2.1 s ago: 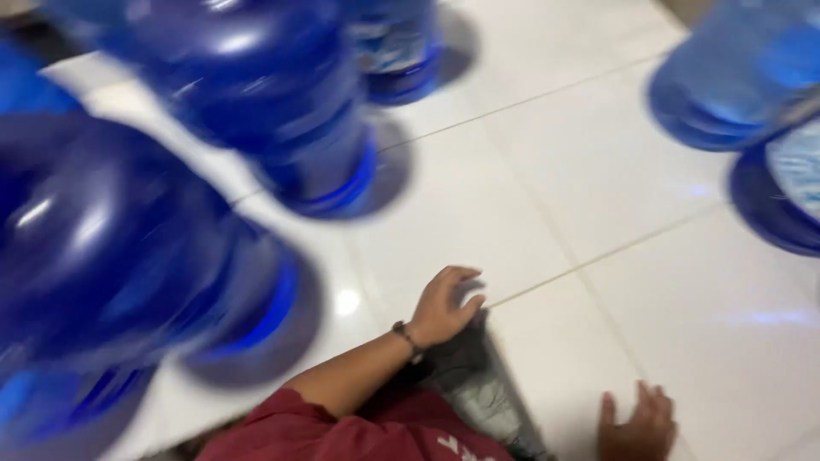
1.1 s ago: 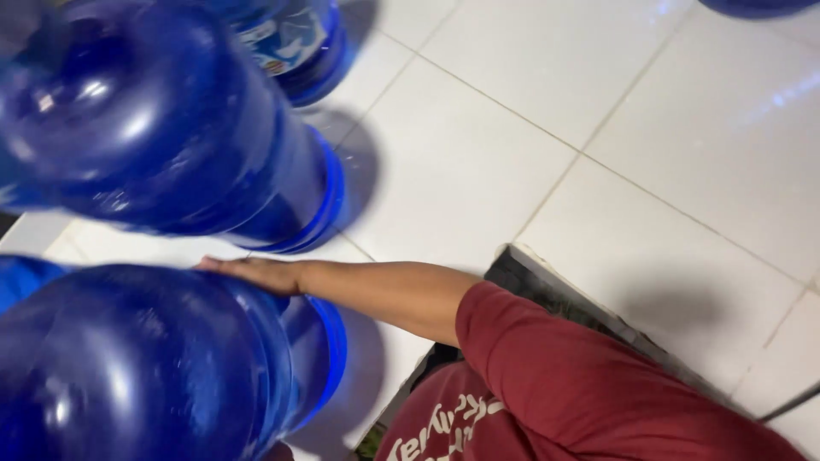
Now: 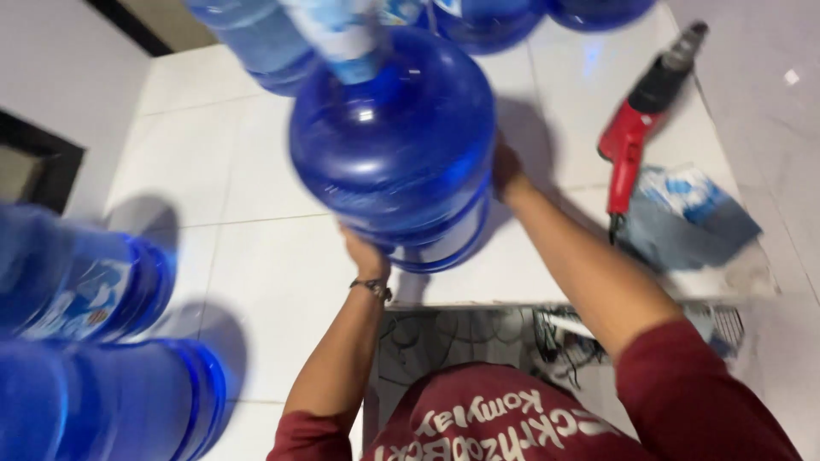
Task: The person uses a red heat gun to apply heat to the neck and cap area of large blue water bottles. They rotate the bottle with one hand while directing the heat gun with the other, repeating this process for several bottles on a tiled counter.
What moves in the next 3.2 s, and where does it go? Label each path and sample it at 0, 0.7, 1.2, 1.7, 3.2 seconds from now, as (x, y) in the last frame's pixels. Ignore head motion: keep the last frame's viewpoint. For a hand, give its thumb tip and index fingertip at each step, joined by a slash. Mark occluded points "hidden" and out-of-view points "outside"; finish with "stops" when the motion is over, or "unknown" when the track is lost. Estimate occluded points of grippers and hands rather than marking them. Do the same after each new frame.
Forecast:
large blue water bottle: (400, 151) (423, 184) stops
red heat gun: (637, 119) (626, 133) (644, 110) outside outside
left hand: (370, 201)/(383, 196) (397, 22)/outside (383, 32)/(353, 24) (370, 73)/(362, 17) (404, 70)/(365, 65)
right hand: (477, 139)/(476, 136) (594, 187)/(609, 179) (619, 170)/(622, 164) outside outside/(816, 270)

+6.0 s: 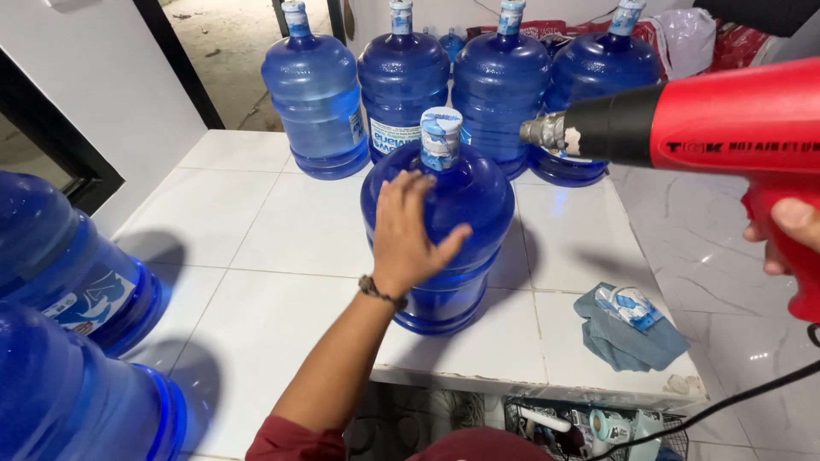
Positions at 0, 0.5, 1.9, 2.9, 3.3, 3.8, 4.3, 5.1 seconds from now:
large blue water bottle: (438, 230) (441, 224) (468, 214) (456, 246) (455, 238) (482, 205) (484, 201) (487, 209)
red heat gun: (737, 125) (708, 155) (752, 226) (818, 196) (764, 236) (774, 184) (806, 184) outside
left hand: (469, 227)/(432, 181) (485, 254)/(454, 205) (438, 114)/(437, 120) (447, 224)/(406, 187) (503, 269)/(481, 228) (568, 212)/(571, 202) (591, 251)/(597, 220) (470, 141)/(454, 130)
right hand: (771, 198)/(759, 194) (741, 222)/(731, 209) (724, 295)/(719, 298) (814, 281)/(792, 264) (768, 304)/(757, 286) (760, 250)/(750, 250) (785, 254)/(762, 293) (790, 262)/(770, 259)

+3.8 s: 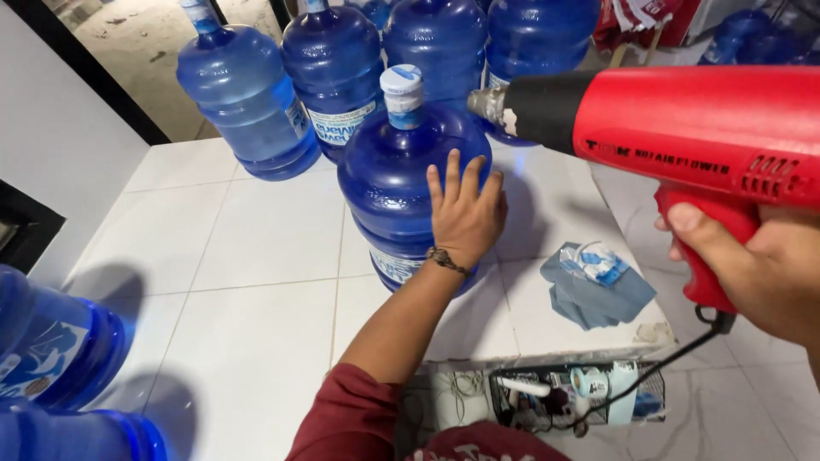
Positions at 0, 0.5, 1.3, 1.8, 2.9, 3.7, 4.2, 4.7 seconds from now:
large blue water bottle: (415, 190) (416, 187) (425, 194) (419, 225) (435, 188) (438, 192) (408, 214) (418, 197)
red heat gun: (685, 132) (714, 129) (723, 144) (726, 202) (715, 132) (710, 184) (711, 218) (681, 175)
left hand: (494, 188)/(496, 176) (526, 224)/(527, 190) (384, 126)/(372, 113) (367, 181)/(339, 161) (551, 227)/(551, 177) (400, 116)/(393, 107) (357, 180)/(338, 157) (465, 222)/(406, 173)
right hand: (676, 207)/(671, 206) (699, 209)/(683, 251) (693, 223)/(680, 220) (714, 279)/(701, 281) (681, 205)/(677, 204) (674, 253)/(671, 237) (701, 281)/(682, 281) (676, 242)/(664, 253)

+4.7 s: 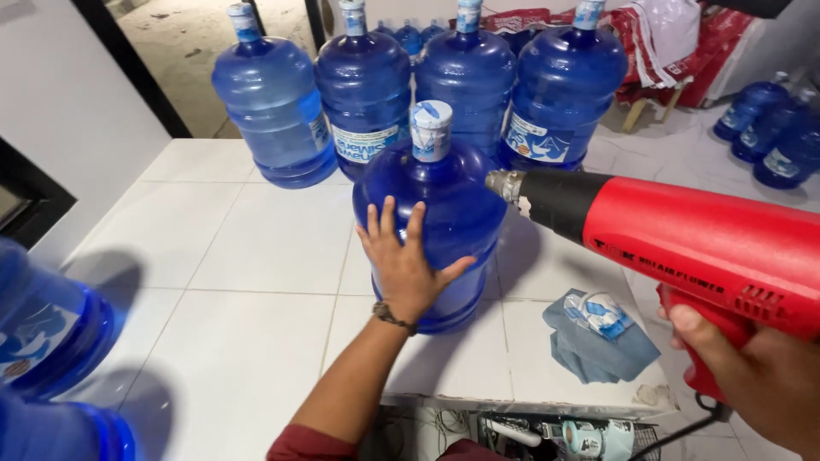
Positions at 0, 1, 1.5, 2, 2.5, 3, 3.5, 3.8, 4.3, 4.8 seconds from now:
large blue water bottle: (429, 228) (443, 214) (443, 209) (444, 209) (445, 210) (447, 211) (453, 202) (453, 201) (455, 204) (434, 223)
red heat gun: (698, 243) (794, 112) (754, 99) (738, 146) (741, 159) (731, 181) (730, 184) (703, 215) (686, 266) (713, 296)
left hand: (474, 258)/(421, 203) (474, 249)/(460, 181) (477, 244)/(459, 179) (477, 245)/(460, 181) (478, 246)/(461, 183) (483, 243)/(451, 186) (501, 229)/(470, 175) (509, 210)/(488, 185) (428, 127)/(426, 126) (396, 166)/(372, 160)
right hand: (689, 311)/(674, 319) (796, 202)/(774, 245) (757, 182)/(745, 210) (725, 223)/(726, 208) (724, 240)/(726, 220) (718, 258)/(718, 243) (714, 257)/(708, 265) (684, 280)/(668, 286) (656, 330)/(665, 322) (687, 367)/(686, 338)

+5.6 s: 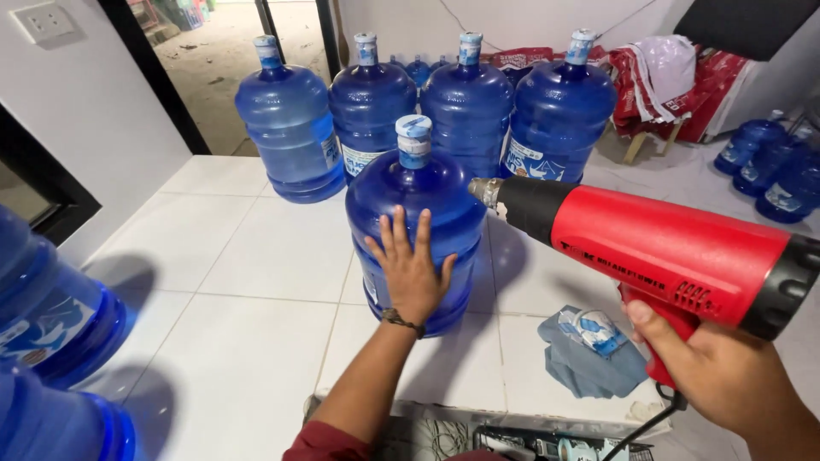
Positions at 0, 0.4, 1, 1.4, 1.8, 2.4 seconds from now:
large blue water bottle: (416, 233) (438, 223) (434, 226) (438, 230) (415, 245) (413, 240)
red heat gun: (653, 250) (669, 226) (638, 236) (647, 272) (669, 278) (669, 258)
left hand: (455, 256)/(425, 211) (513, 256)/(517, 211) (404, 166)/(399, 155) (413, 165)/(404, 153) (384, 193)/(350, 178) (434, 258)/(386, 198)
right hand: (641, 320)/(638, 298) (640, 282)/(634, 289) (614, 296)/(619, 306) (624, 339)/(632, 324) (649, 348)/(645, 341) (653, 323)/(645, 311)

